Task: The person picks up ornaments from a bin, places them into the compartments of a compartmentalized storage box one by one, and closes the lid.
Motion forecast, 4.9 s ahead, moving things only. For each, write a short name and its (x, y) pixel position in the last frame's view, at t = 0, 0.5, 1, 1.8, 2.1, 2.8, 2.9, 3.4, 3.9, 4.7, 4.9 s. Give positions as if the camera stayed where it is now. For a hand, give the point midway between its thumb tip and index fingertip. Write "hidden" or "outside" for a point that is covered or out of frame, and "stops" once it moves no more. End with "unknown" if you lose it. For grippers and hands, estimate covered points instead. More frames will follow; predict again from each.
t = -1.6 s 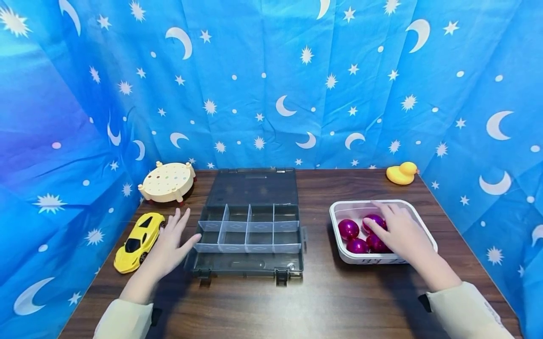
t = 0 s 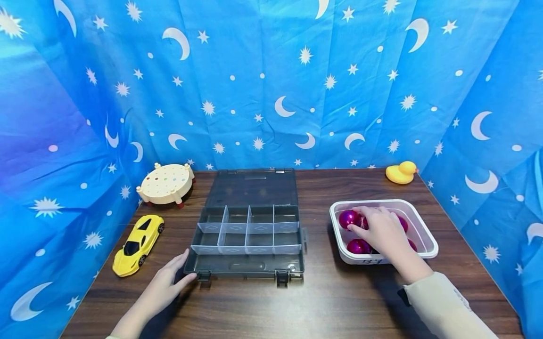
shiny magenta ball ornament: (349, 219) (343, 205) (313, 205) (283, 211) (283, 213) (289, 214) stops
shiny magenta ball ornament: (357, 248) (357, 248) (357, 248) (357, 248) (357, 248) (357, 248) (357, 248) (357, 248) (357, 245) (354, 237) (353, 226)
right hand: (356, 219) (349, 207) (318, 204) (286, 210) (287, 211) (295, 206) (302, 206) (349, 227) (360, 238) (354, 231) (354, 221)

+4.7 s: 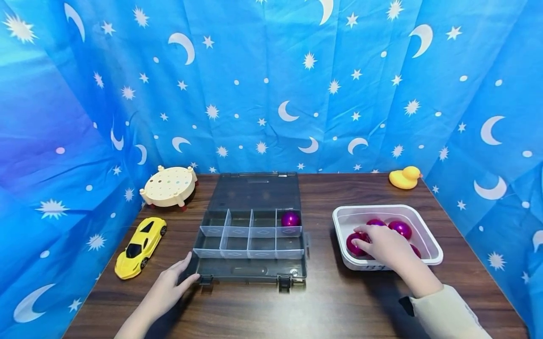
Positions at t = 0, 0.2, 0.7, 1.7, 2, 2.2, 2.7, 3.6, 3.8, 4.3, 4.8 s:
shiny magenta ball ornament: (357, 244) (355, 233) (335, 221) (290, 234) (289, 237) (289, 238) (289, 241) stops
right hand: (357, 238) (357, 227) (338, 217) (290, 230) (289, 233) (289, 234) (291, 233) (358, 223) (370, 225) (376, 226) (375, 224)

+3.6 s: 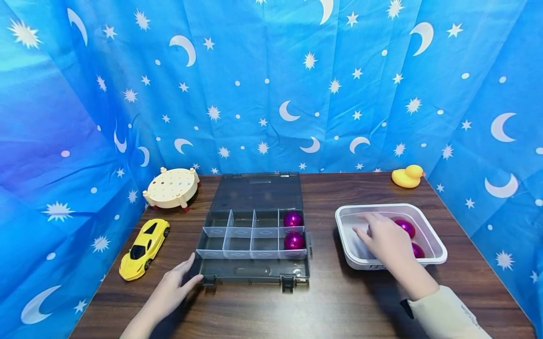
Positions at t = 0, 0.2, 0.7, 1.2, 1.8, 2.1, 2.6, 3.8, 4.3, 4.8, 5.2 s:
shiny magenta ball ornament: (378, 228) (378, 228) (378, 228) (377, 227) (374, 223) (368, 219) (353, 213) (323, 200) (299, 202) (282, 205) (272, 207)
right hand: (360, 224) (372, 225) (379, 226) (378, 224) (375, 219) (368, 216) (353, 210) (323, 197) (299, 199) (281, 201) (272, 204)

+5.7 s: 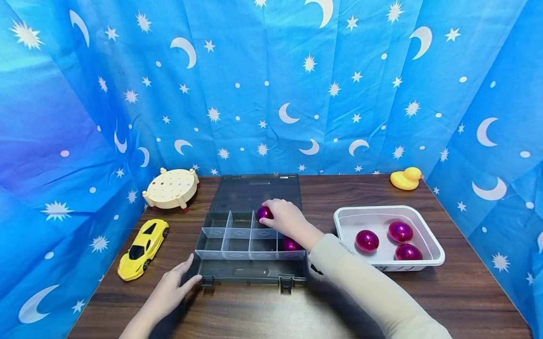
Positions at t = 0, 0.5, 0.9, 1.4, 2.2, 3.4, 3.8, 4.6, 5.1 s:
shiny magenta ball ornament: (367, 241) (367, 241) (367, 241) (367, 241) (367, 241) (367, 241) (367, 240) (364, 234) (359, 224)
right hand: (264, 213) (264, 217) (263, 216) (264, 215) (303, 226) (372, 241) (371, 240) (369, 234) (365, 226)

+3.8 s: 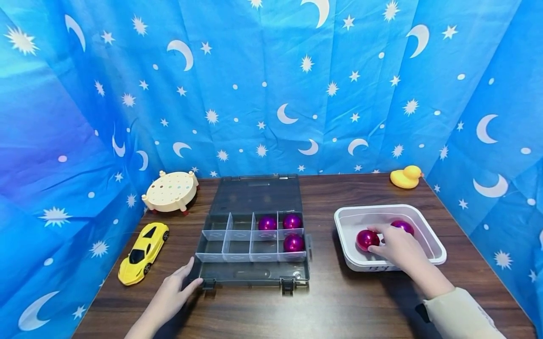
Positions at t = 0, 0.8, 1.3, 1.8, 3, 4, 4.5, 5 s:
shiny magenta ball ornament: (367, 240) (364, 234) (359, 224) (340, 222) (271, 232) (263, 243) stops
right hand: (371, 240) (370, 233) (365, 225) (346, 222) (274, 232) (264, 240) (264, 241) (277, 237)

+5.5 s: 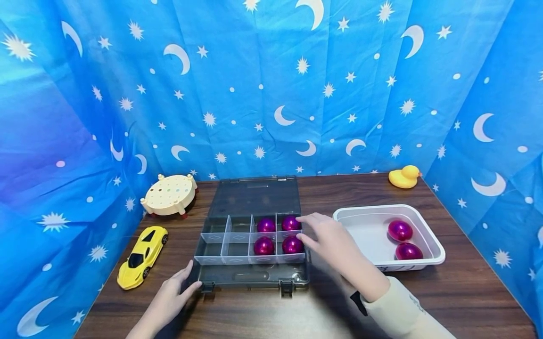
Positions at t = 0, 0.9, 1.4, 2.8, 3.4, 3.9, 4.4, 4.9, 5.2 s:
shiny magenta ball ornament: (400, 231) (400, 231) (397, 230) (373, 228) (342, 222) (311, 228) (282, 229) (254, 222) (241, 221)
right hand: (301, 227) (383, 227) (397, 229) (376, 228) (347, 222) (315, 226) (285, 228) (259, 223) (244, 221)

